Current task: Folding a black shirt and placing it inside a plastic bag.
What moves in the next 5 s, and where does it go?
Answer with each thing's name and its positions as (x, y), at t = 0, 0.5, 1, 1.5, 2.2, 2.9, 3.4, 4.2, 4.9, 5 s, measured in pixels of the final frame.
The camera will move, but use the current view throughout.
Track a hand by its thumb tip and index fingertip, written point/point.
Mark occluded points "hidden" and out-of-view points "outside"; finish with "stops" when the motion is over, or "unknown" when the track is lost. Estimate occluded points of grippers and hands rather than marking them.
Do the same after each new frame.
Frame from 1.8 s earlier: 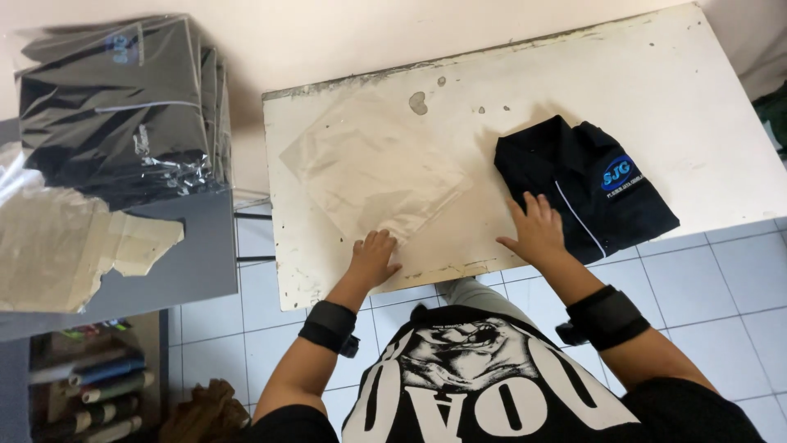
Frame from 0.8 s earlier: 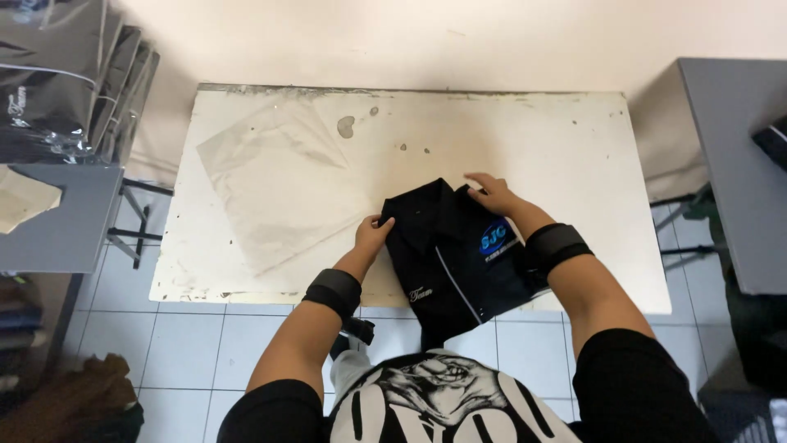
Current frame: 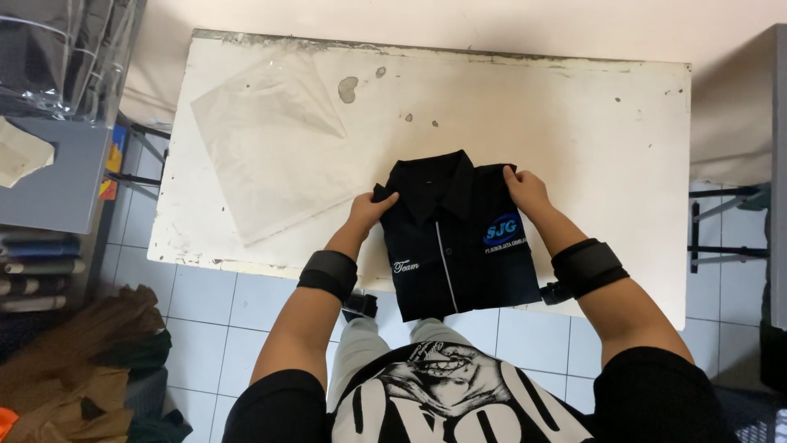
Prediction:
black collared shirt: (455, 237) (452, 236) (447, 239) (494, 244) (473, 263) (494, 238) (501, 228) (496, 249) (489, 256) (484, 256)
clear plastic bag: (277, 148) (277, 148) (277, 148) (277, 148) (277, 148) (277, 148) (277, 148) (283, 144) (299, 144) (299, 141)
left hand: (396, 193)/(388, 200) (391, 189)/(377, 180) (400, 275)/(388, 213) (390, 258)/(397, 222) (410, 214)/(448, 245) (428, 229)/(442, 214) (464, 197)/(455, 162) (335, 208)/(331, 188) (308, 217)/(307, 212) (308, 213)/(308, 210)
right hand: (507, 166)/(519, 170) (508, 183)/(528, 177) (467, 251)/(476, 216) (456, 291)/(443, 270) (496, 326)/(489, 299) (536, 279)/(533, 281) (535, 265)/(575, 252) (497, 242)/(504, 226) (488, 250)/(490, 236) (485, 249)/(487, 233)

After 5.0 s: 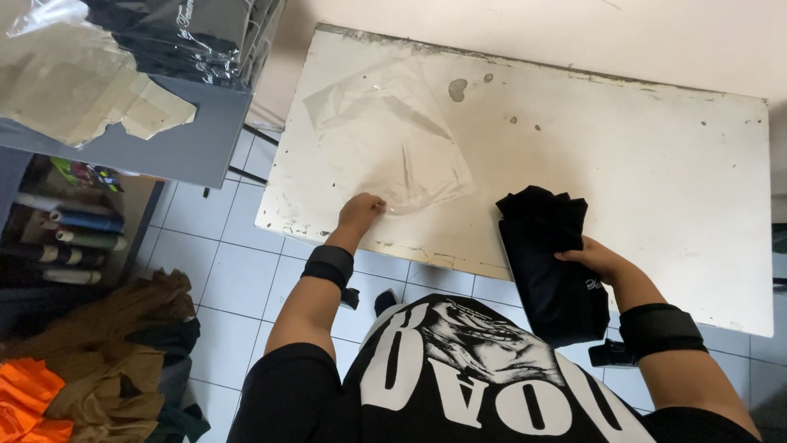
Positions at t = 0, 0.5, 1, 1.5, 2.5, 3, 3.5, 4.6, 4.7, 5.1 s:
black collared shirt: (551, 266) (541, 273) (542, 280) (520, 269) (509, 256) (480, 236) (485, 256) (507, 202) (511, 195) (495, 197)
clear plastic bag: (390, 138) (389, 146) (394, 145) (390, 137) (389, 162) (417, 155) (454, 158) (536, 170) (540, 163) (504, 164)
left hand: (382, 208)/(382, 206) (390, 218)/(387, 205) (392, 219)/(391, 212) (397, 192)/(394, 193) (393, 225)/(390, 178) (406, 202)/(421, 180) (447, 218)/(474, 196) (487, 253)/(467, 189) (479, 258)/(469, 200) (434, 174)/(480, 182)
right hand: (557, 257)/(554, 245) (544, 269)/(540, 239) (545, 276)/(541, 245) (523, 266)/(522, 229) (518, 263)/(526, 229) (492, 250)/(497, 223) (486, 249)/(492, 232) (534, 179)/(525, 173) (540, 172)/(532, 168) (518, 147)/(513, 154)

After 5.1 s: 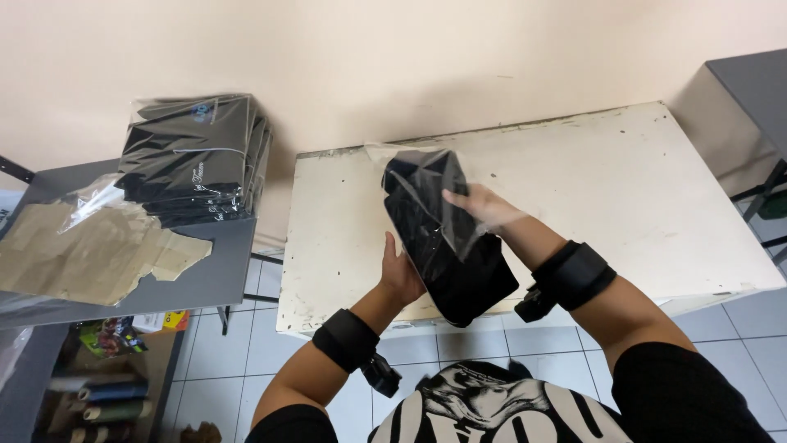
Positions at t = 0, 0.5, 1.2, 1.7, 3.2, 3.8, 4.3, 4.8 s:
black collared shirt: (445, 236) (396, 226) (405, 236) (425, 245) (422, 216) (434, 216) (440, 217) (434, 217)
clear plastic bag: (437, 207) (390, 200) (402, 211) (423, 222) (421, 208) (430, 210) (436, 211) (428, 209)
left hand: (387, 231)/(429, 228) (361, 240)/(396, 224) (380, 231)/(406, 232) (390, 235)/(407, 238) (375, 266)/(373, 268) (416, 257)/(408, 270) (431, 273)/(427, 270) (441, 253)/(443, 243)
right hand: (447, 191)/(449, 197) (406, 231)/(410, 202) (455, 254)/(462, 208) (492, 233)/(494, 236) (482, 232)/(484, 231) (441, 263)/(435, 242) (409, 254)/(399, 232) (406, 238)/(396, 217)

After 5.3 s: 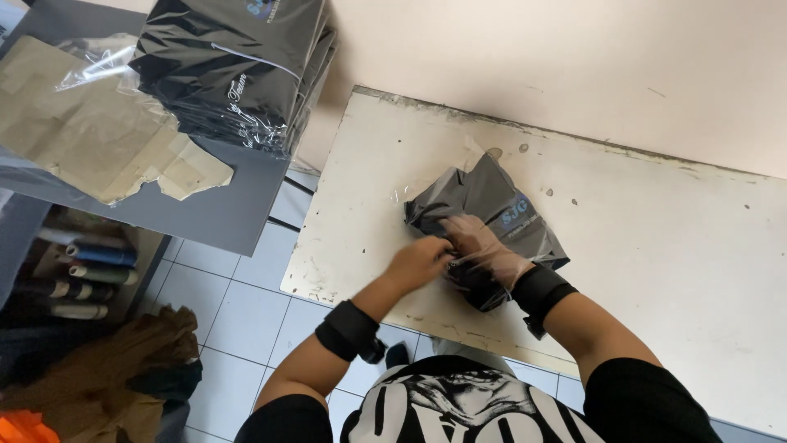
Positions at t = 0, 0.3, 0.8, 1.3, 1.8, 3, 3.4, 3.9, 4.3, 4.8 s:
black collared shirt: (486, 231) (483, 244) (487, 248) (502, 241) (480, 246) (483, 249) (479, 254) (488, 239) (497, 242) (503, 258)
clear plastic bag: (480, 226) (479, 240) (482, 244) (494, 237) (473, 245) (477, 246) (480, 248) (483, 235) (492, 240) (507, 246)
left hand: (450, 258)/(448, 249) (402, 210)/(399, 201) (401, 232)/(389, 231) (476, 269)/(491, 243) (506, 287)/(524, 263) (436, 162)/(426, 163) (455, 198)/(459, 169) (496, 319)/(518, 304) (492, 278)/(506, 272) (420, 216)/(426, 203)
right hand: (443, 239)/(436, 224) (433, 268)/(428, 232) (468, 295)/(448, 270) (458, 263)/(452, 242) (478, 266)/(465, 239) (477, 266)/(476, 224) (480, 260)/(478, 226) (569, 237)/(569, 210) (556, 225)/(560, 233) (592, 225)/(581, 235)

